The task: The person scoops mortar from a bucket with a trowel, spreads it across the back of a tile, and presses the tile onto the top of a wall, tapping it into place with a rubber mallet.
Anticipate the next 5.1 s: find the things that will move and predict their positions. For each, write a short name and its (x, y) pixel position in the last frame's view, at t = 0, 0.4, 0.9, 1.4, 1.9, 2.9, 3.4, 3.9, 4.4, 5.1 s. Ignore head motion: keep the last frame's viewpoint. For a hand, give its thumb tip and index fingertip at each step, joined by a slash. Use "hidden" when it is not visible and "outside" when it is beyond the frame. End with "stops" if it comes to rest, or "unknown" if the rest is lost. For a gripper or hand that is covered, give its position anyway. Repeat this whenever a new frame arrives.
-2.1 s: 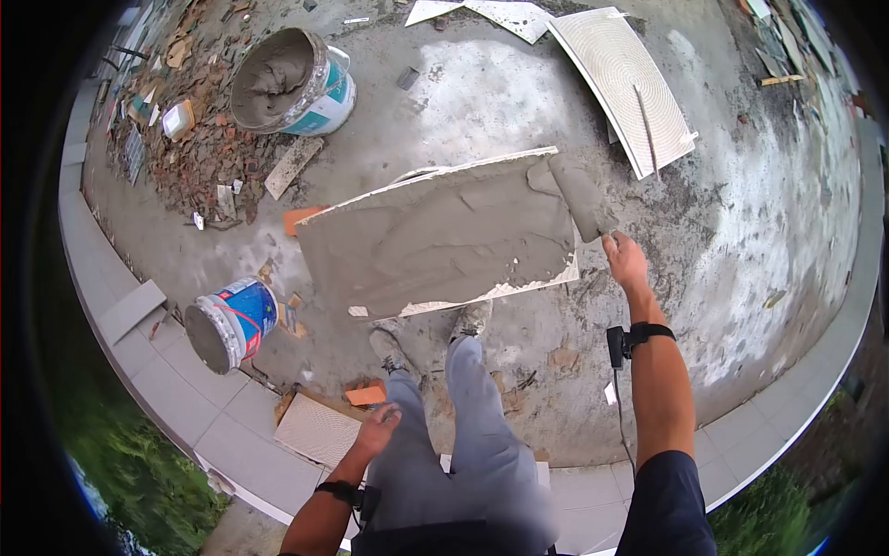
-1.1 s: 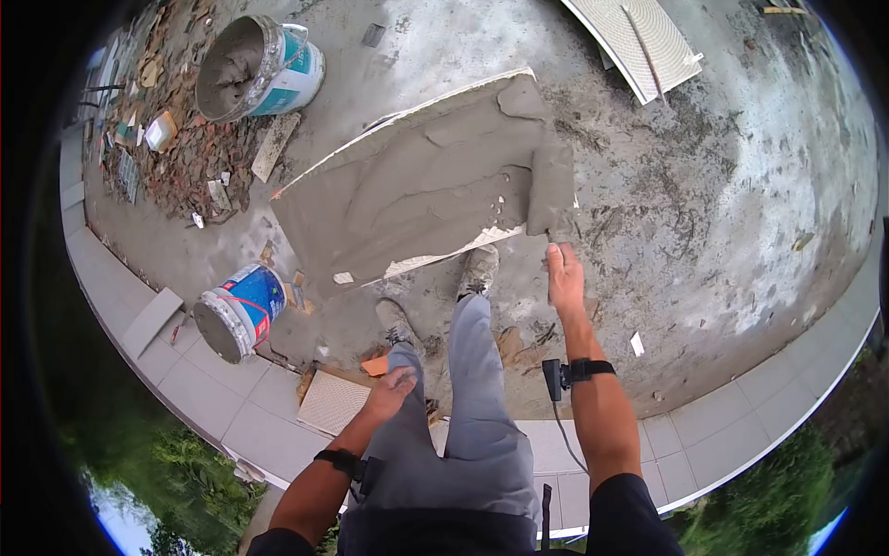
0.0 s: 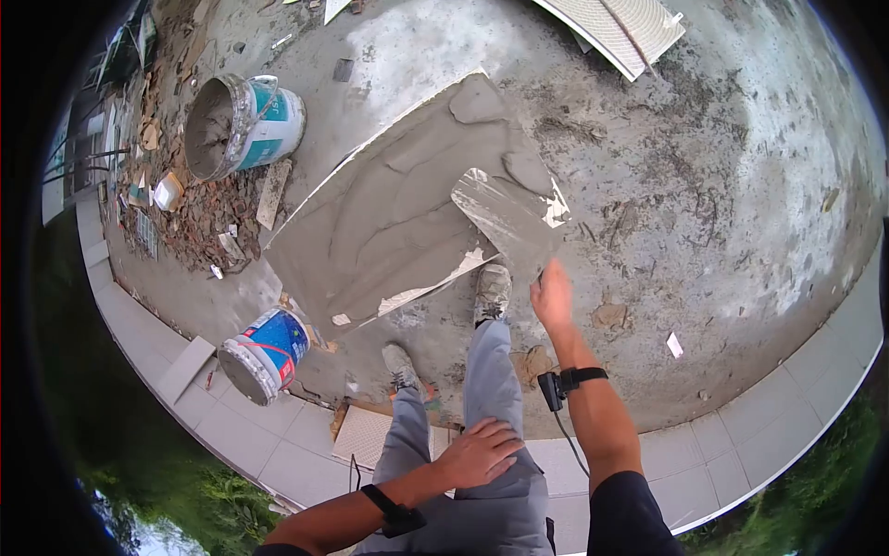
mortar trowel with red handle: (511, 234) (502, 241) (548, 347) (485, 286) (551, 317) (356, 254) (365, 283) (165, 195) (189, 162) (234, 278)
left hand: (511, 462)/(521, 444) (510, 445)/(519, 426) (505, 458)/(510, 440) (496, 463)/(503, 443) (418, 440)/(417, 418) (337, 431)/(339, 420) (322, 432)/(325, 423) (274, 398)/(276, 390) (251, 386)/(256, 382) (281, 410)/(285, 403)
right hand: (536, 281)/(543, 271) (531, 264)/(531, 244) (559, 383)/(563, 366) (501, 319)/(514, 323) (554, 365)/(558, 371) (368, 298)/(396, 296) (378, 331)/(409, 326) (182, 248)/(189, 223) (193, 168)/(202, 155) (262, 335)/(254, 308)

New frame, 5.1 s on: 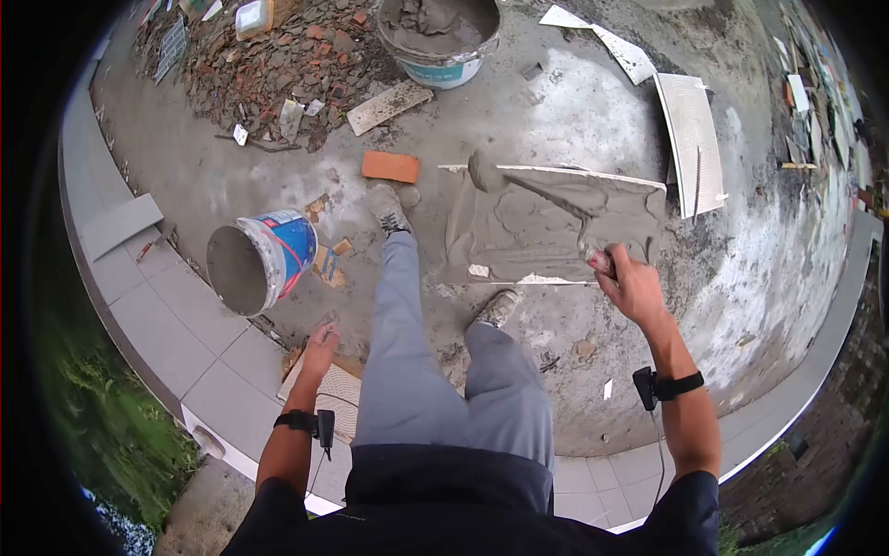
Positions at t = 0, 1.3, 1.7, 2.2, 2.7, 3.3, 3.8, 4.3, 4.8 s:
mortar trowel with red handle: (558, 208) (593, 305) (484, 312) (587, 303) (644, 308) (664, 303) (670, 268) (691, 227) (662, 292)
left hand: (337, 334)/(337, 326) (371, 389)/(369, 379) (389, 397)/(385, 388) (371, 396)/(372, 388) (400, 390)/(399, 381) (543, 379)/(533, 370) (538, 380)/(528, 370) (532, 384)/(520, 376) (522, 387)/(513, 377)
right hand: (600, 273)/(610, 254) (577, 341)/(589, 346) (489, 354)/(496, 361) (574, 332)/(566, 344) (638, 345)/(647, 349) (671, 332)/(672, 338) (687, 302)/(693, 304) (709, 253)/(718, 252) (683, 319)/(682, 334)

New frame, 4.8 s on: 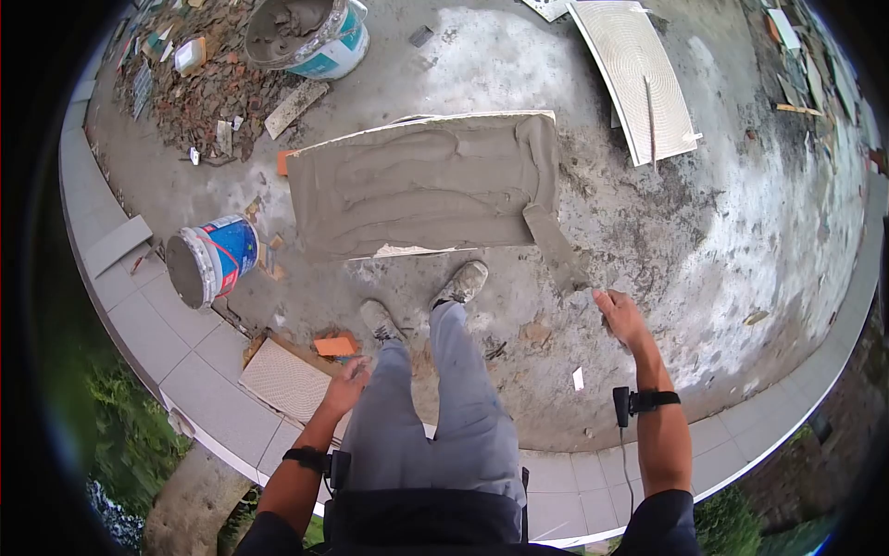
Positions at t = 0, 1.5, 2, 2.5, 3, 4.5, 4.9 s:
mortar trowel with red handle: (560, 253) (446, 261) (489, 266) (406, 262) (349, 247) (333, 225) (484, 217)
left hand: (368, 372)/(367, 361) (332, 407)/(334, 401) (342, 406)/(342, 399) (346, 402)/(348, 396) (329, 408)/(332, 402) (309, 399)/(314, 395) (304, 387)/(309, 383)
right hand: (595, 291)/(603, 314) (427, 325)/(442, 332) (464, 323)/(463, 334) (400, 320)/(414, 327) (324, 299)/(346, 292) (270, 231)/(284, 240) (449, 279)/(475, 278)

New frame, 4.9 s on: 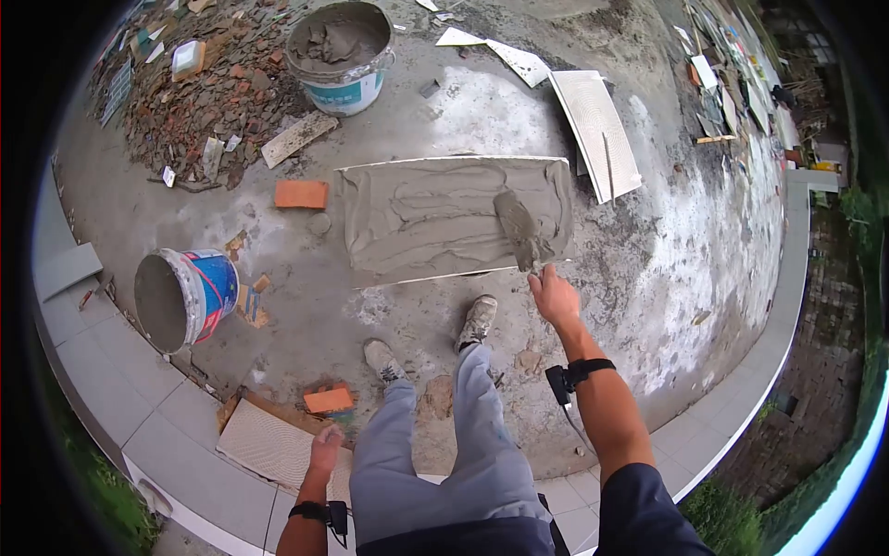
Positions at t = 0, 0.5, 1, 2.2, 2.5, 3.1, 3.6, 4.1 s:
mortar trowel with red handle: (522, 239) (571, 279) (582, 275) (363, 66) stops
large rectangular white tile: (458, 218) (458, 218) (458, 218) (458, 218) (458, 224) (458, 224) (447, 255) (431, 218)
left hand: (338, 433)/(341, 428) (441, 399)/(432, 394) (430, 376)/(420, 369) (341, 282)/(329, 280) (354, 281)/(341, 276) (349, 282)/(336, 277) (342, 314)/(330, 314) (272, 271)/(283, 266)
right hand: (531, 278)/(547, 276) (600, 309)/(606, 314) (608, 294)/(608, 304) (511, 149)/(513, 138) (589, 269)/(591, 256) (573, 259)/(577, 249) (563, 283)/(566, 274) (626, 207)/(620, 210)

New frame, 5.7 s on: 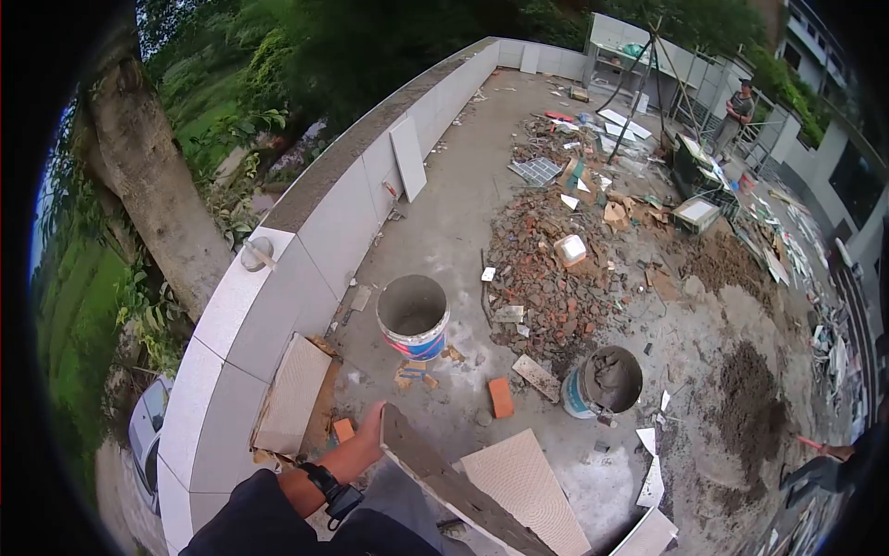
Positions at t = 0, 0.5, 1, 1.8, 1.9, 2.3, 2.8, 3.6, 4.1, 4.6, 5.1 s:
large rectangular white tile: hidden (372, 368) (445, 252) (425, 153) (411, 143) (353, 123) (310, 128) (298, 176) (294, 180) stops

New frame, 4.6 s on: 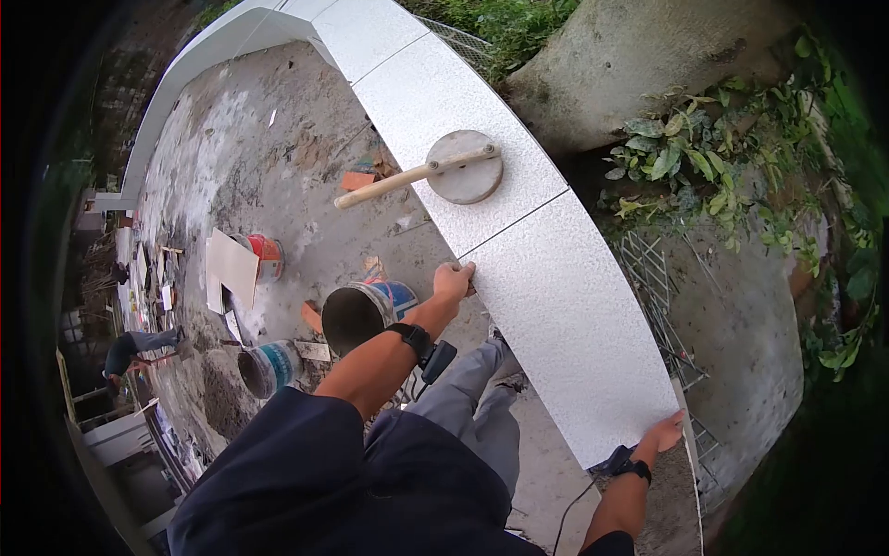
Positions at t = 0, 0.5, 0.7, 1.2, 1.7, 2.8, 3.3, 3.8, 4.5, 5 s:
round-headed rubber mallet with wooden handle: (433, 170) (433, 170) (433, 170) (441, 188) (633, 312) (587, 372) (577, 360) (576, 346) (561, 349) (559, 364)
left hand: (473, 263)/(470, 277) (471, 265)/(470, 277) (450, 257)/(447, 265) (409, 223)/(402, 211) (566, 429)/(563, 384) (516, 307)/(530, 245) (521, 309)/(532, 242) unknown
right hand: (684, 408)/(675, 420) (681, 405)/(674, 418) (680, 410)/(674, 423) (636, 445)/(634, 450) (531, 436)/(553, 410) (544, 407)/(534, 410) (550, 384)/(538, 390) (548, 371)/(544, 378) (535, 374)/(533, 381) (527, 389)/(521, 394)

